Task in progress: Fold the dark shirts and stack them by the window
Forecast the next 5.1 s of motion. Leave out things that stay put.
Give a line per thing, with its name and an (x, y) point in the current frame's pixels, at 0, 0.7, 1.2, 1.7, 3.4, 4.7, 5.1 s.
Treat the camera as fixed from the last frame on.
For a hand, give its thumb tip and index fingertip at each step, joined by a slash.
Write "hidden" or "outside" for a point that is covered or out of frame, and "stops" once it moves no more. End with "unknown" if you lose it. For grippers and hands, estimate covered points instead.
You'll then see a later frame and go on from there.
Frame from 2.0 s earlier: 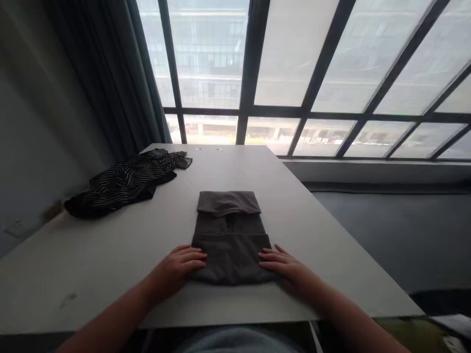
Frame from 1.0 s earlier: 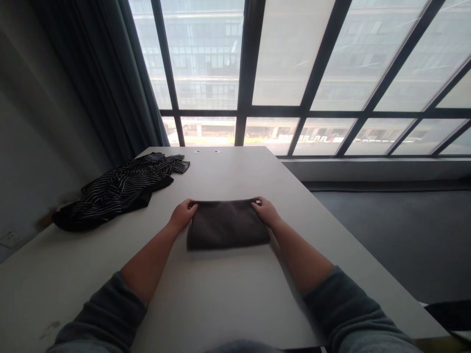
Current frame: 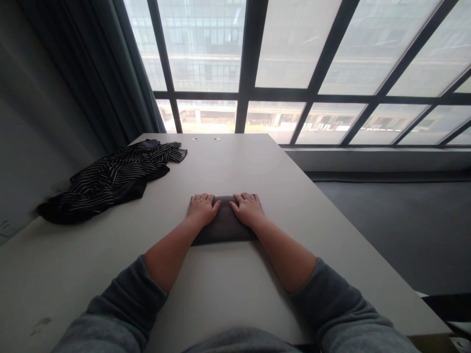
gray folded shirt: (226, 222) (225, 219) (225, 223) (226, 231) hidden (271, 159) (271, 159)
black shirt with white stripes: (114, 175) (114, 175) (114, 175) (114, 175) (114, 175) (198, 200) (248, 219)
left hand: (219, 202)/(215, 199) (204, 206)/(206, 197) (201, 204)/(195, 207) (213, 211)/(210, 209) (175, 205)/(176, 208) (215, 236)/(220, 219) (210, 239)/(213, 237)
right hand: (231, 202)/(234, 196) (245, 204)/(249, 194) (244, 204)/(243, 194) (247, 209)/(244, 189) unknown

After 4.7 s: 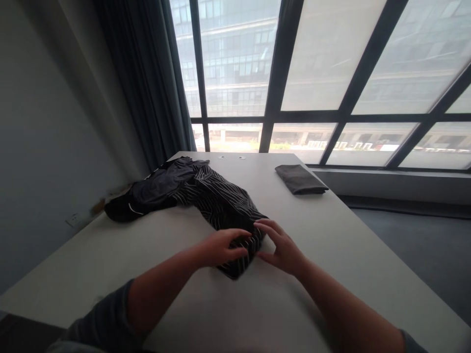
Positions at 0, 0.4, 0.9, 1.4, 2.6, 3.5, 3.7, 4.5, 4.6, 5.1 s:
black shirt with white stripes: (227, 214) (274, 239) (267, 226) (267, 226) (268, 233) (265, 231) (268, 232) (263, 226) (263, 227) (258, 226)
left hand: (242, 249)/(246, 234) (235, 253)/(238, 252) (232, 247)/(235, 238) (225, 236)/(228, 236) (234, 235)/(232, 235) (230, 240)/(230, 231) (234, 248)/(236, 240) (224, 230)/(223, 229) (225, 229)/(224, 228) (218, 219)/(228, 223)
right hand: (257, 248)/(254, 226) (258, 289)/(258, 271) (257, 267)/(248, 249) (261, 254)/(253, 252) (260, 243)/(256, 240) (266, 233)/(263, 229) (257, 247)/(254, 240) (270, 237)/(268, 238) (272, 234)/(271, 234) (274, 226)/(274, 229)

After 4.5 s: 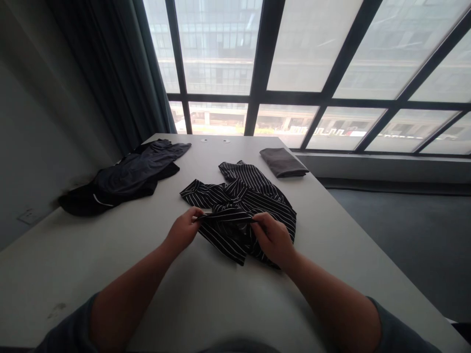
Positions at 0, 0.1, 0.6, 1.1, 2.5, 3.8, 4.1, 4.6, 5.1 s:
left hand: (205, 218)/(205, 216) (206, 216)/(206, 215) (198, 207)/(209, 210) (212, 222)/(217, 216) (213, 225)/(213, 220) (213, 248)/(214, 237) (212, 229)/(207, 231) (207, 218)/(200, 221) (207, 207)/(197, 204)
right hand: (253, 222)/(252, 223) (256, 218)/(255, 219) (258, 210)/(258, 213) (247, 224)/(244, 210) (255, 211)/(260, 225) (252, 225)/(256, 226) (254, 221)/(262, 220) (257, 219)/(267, 219) (262, 211)/(265, 213)

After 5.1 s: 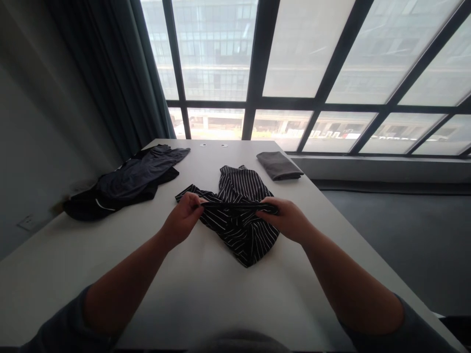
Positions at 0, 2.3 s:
black shirt with white stripes: (240, 213) (212, 187)
left hand: (206, 208)/(197, 207) outside
right hand: (256, 211)/(260, 213) outside

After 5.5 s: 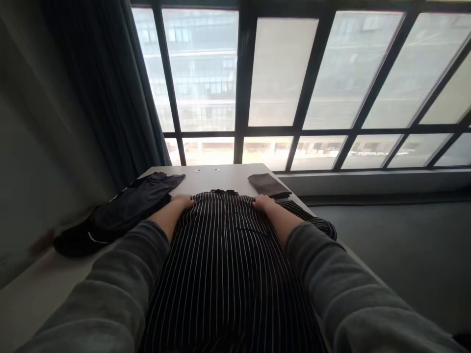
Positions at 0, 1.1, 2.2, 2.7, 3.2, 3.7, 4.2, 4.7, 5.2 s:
black shirt with white stripes: (230, 265) (221, 252) (221, 252) (221, 243) (220, 272) (222, 275) (222, 279) stops
right hand: (252, 201)/(254, 199) (272, 252)/(265, 245) (304, 332)/(296, 320) (284, 277)/(277, 274) unknown

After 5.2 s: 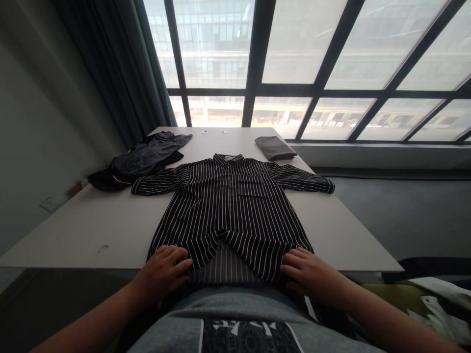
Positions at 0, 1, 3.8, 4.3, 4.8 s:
left hand: (182, 270)/(190, 263) (180, 267)/(178, 274) (150, 181)/(141, 182) (152, 148)/(146, 146) unknown
right hand: (287, 277)/(281, 274) (265, 281)/(265, 287) (307, 180)/(311, 175) (306, 178)/(306, 173) (307, 178)/(306, 174)

